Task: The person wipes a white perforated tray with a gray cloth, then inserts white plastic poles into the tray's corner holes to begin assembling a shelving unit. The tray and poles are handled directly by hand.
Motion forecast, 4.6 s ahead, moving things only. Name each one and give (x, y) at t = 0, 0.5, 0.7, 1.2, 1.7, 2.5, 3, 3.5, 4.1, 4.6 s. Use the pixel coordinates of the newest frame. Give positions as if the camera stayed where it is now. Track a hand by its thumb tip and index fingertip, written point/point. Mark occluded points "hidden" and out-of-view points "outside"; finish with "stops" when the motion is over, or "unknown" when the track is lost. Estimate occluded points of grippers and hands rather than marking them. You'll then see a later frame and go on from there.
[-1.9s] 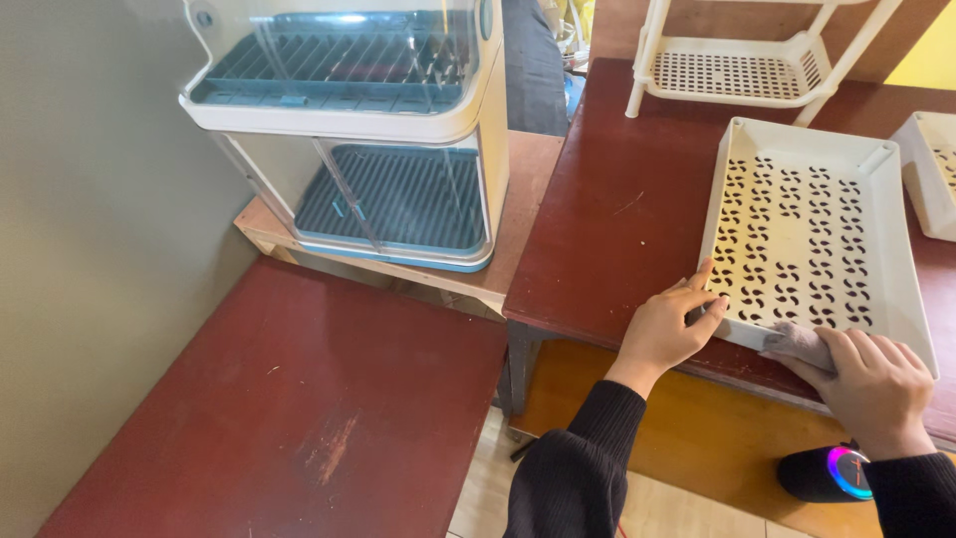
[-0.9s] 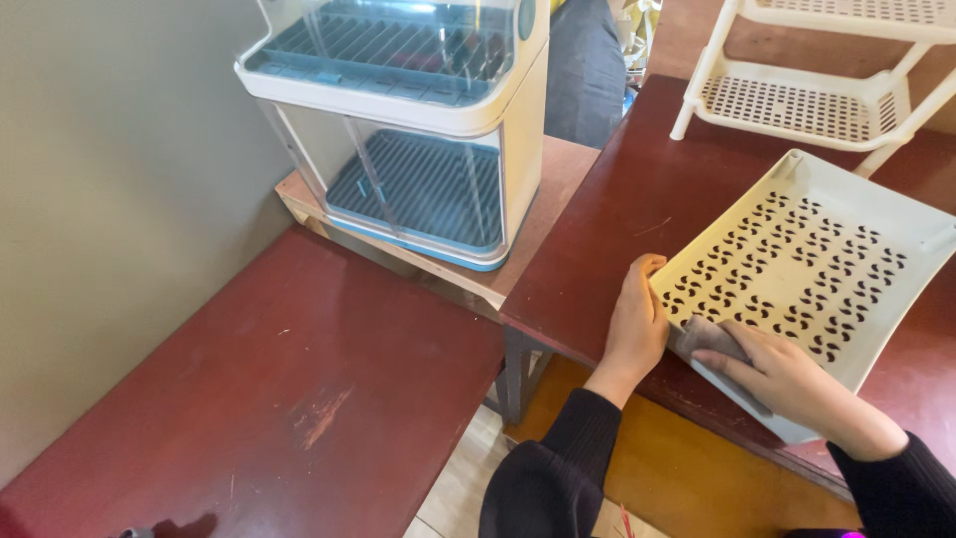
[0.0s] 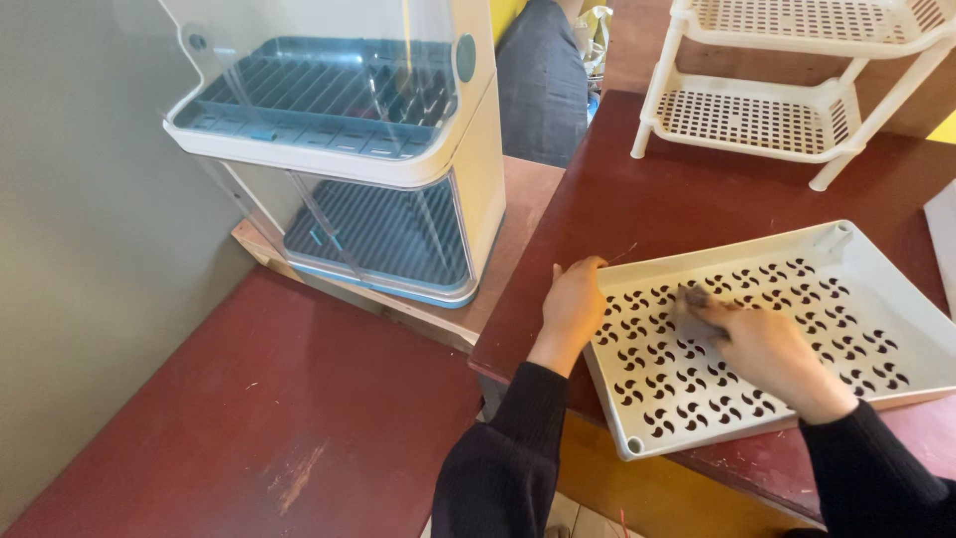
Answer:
white perforated tray: (765, 341) (749, 336) (749, 333) (747, 320) (748, 316) (754, 314) (745, 309) (736, 304) (747, 309) (746, 310)
gray cloth: (696, 315) (786, 300) (848, 301) (784, 276) (758, 278) (660, 270) (711, 261) (723, 254) (674, 259) (610, 266)
left hand: (592, 285)/(604, 259) (601, 281)/(609, 265) (604, 276)/(612, 263) (601, 256)/(614, 247) (605, 255)/(617, 244) (606, 247)/(619, 242) (600, 232)/(612, 232) (609, 241)/(608, 228) (597, 242)/(615, 234) (594, 242)/(612, 236)
right hand: (722, 339)/(712, 317) (816, 325)/(791, 303) (839, 317)/(837, 302) (785, 297)/(787, 272) (773, 304)/(762, 280) (679, 286)/(658, 278) (725, 282)/(710, 254) (719, 270)/(730, 264) (674, 276)/(682, 262) (634, 278)/(615, 259)

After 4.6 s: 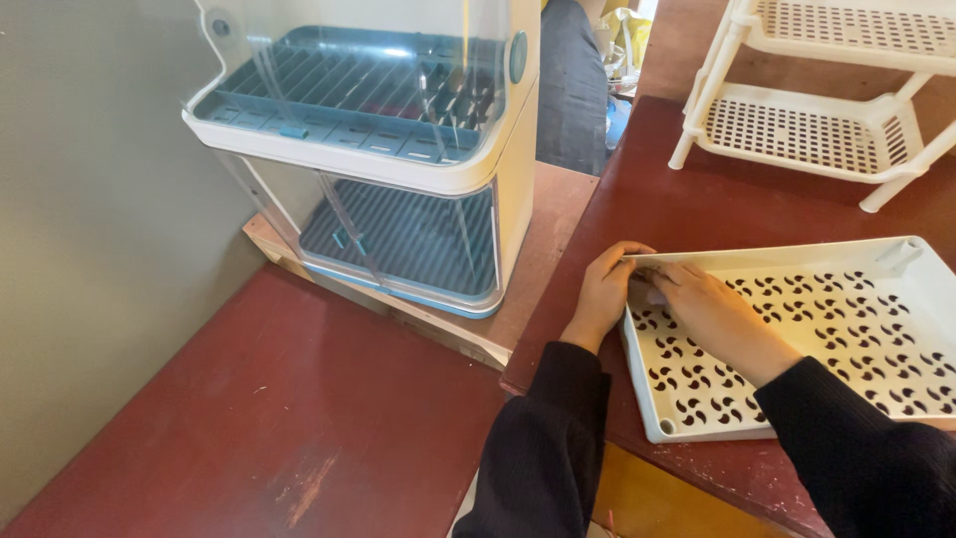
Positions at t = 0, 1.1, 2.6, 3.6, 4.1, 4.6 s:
gray cloth: (647, 288) (642, 286) (731, 304) (792, 311) (782, 283) (744, 302)
right hand: (674, 303)/(652, 281) (650, 308)/(648, 307) (742, 318)/(726, 298) (802, 348)/(806, 341) (771, 291)/(776, 292) (778, 327)/(741, 299)

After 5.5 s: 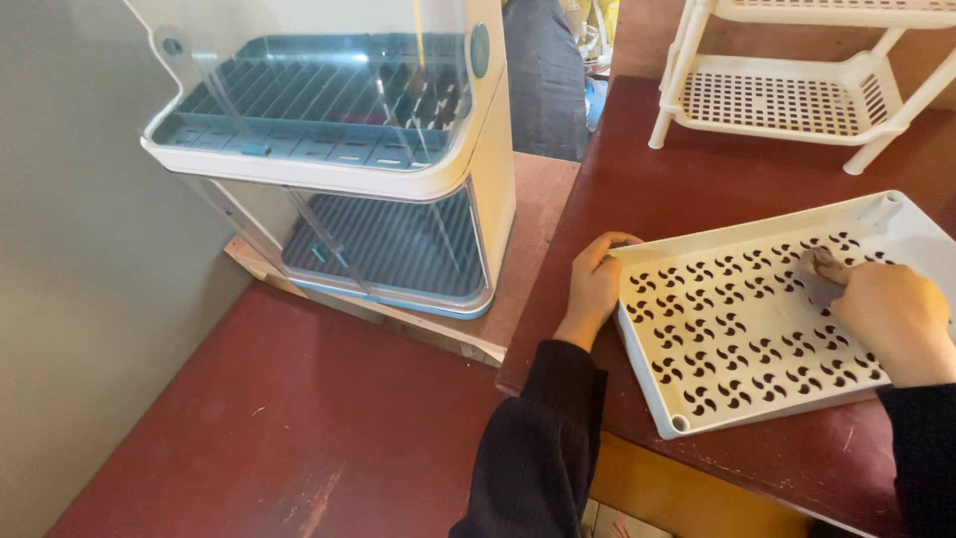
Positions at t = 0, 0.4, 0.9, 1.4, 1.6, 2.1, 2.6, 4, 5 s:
gray cloth: (822, 276) (722, 334) (768, 328) (763, 325) (771, 314) (746, 328) (734, 332) (719, 307) (779, 259)
right hand: (838, 303)/(815, 274) (766, 356)/(733, 335) (801, 350)/(776, 338) (780, 338)/(777, 315) (775, 323)/(780, 304) (743, 336)/(759, 344) (739, 332)/(760, 349) (734, 329)/(723, 315) (773, 268)/(771, 263)

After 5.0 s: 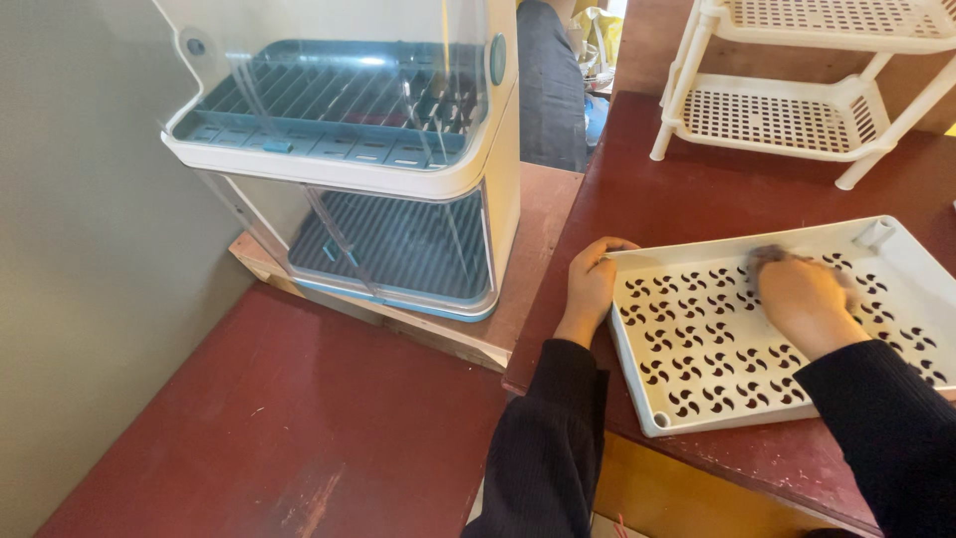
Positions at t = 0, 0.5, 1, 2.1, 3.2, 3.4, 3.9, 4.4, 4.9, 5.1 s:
white perforated tray: (774, 327) (773, 323) (769, 322) (777, 320) (781, 323) (780, 323) (786, 326) (794, 321) stops
gray cloth: (777, 267) (848, 245) (847, 254) (776, 279) (798, 266) (771, 273) (775, 269) (739, 281) (695, 279) (660, 300)
right hand: (771, 276)/(769, 271) (832, 260)/(846, 258) (818, 264)/(832, 258) (786, 296)/(789, 279) (790, 287)/(798, 260) (771, 302)/(768, 270) (775, 301)/(767, 273) (744, 314)/(709, 292) (691, 304)/(654, 276) (666, 317)/(630, 301)

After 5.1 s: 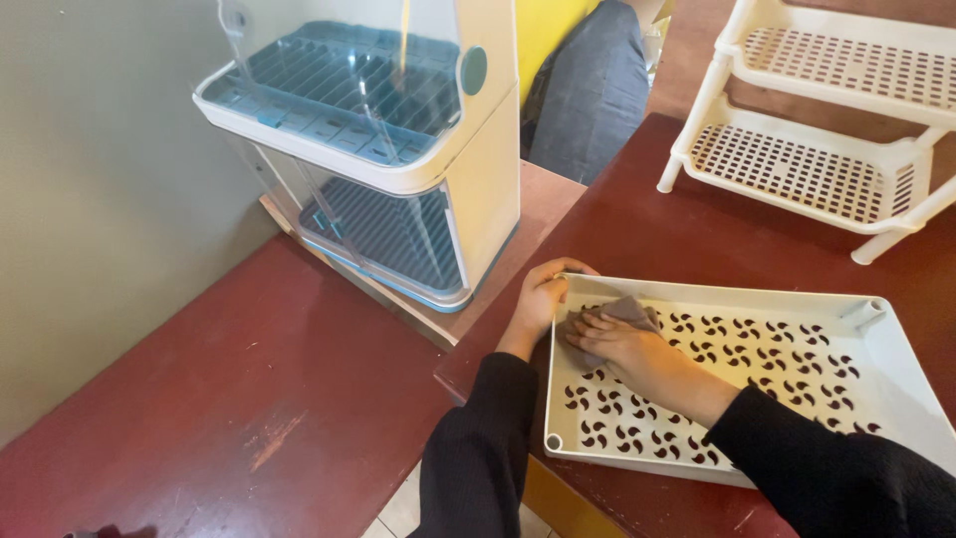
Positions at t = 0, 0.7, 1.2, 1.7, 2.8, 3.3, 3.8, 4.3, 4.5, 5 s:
white perforated tray: (732, 383) (713, 375) (702, 378) (693, 380) (690, 380) (696, 383) (695, 380) (703, 392) (717, 395) (719, 390)
gray cloth: (602, 330) (594, 313) (589, 342) (612, 321) (716, 356) (723, 347) (807, 344) (753, 419) (824, 395) (785, 402)
right hand: (602, 348)/(574, 325) (585, 336)/(568, 323) (597, 368)/(565, 353) (617, 358)/(586, 324) (749, 394)/(714, 350) (727, 382)/(698, 338) (789, 375)/(786, 318) (790, 453)/(732, 403) (820, 425)/(773, 363) (814, 443)/(748, 388)

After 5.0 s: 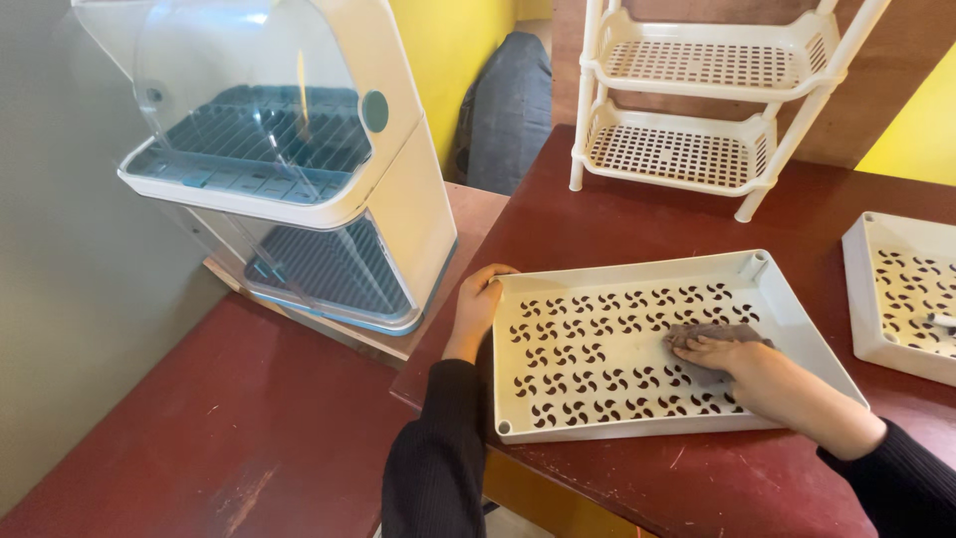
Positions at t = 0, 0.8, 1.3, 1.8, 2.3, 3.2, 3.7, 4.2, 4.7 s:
white perforated tray: (650, 348) (666, 340) (666, 340) (666, 340) (666, 340) (648, 329) (631, 338) (635, 340) (632, 347)
gray cloth: (714, 350) (940, 402) outside outside outside outside stops
white plastic pole: hidden outside outside outside outside (921, 227) (811, 108) (818, 135) (802, 126)
left hand: (500, 283)/(517, 275) (607, 281)/(602, 245) outside (938, 438)/outside outside (788, 260)/(788, 248) (773, 211)/(781, 198) (767, 217)/(780, 204) (765, 218)/(776, 204)
right hand: (743, 381)/(682, 345) (942, 399)/(901, 355) outside outside outside outside (782, 229)/(788, 200) (764, 238)/(773, 212) (780, 227)/(782, 196)

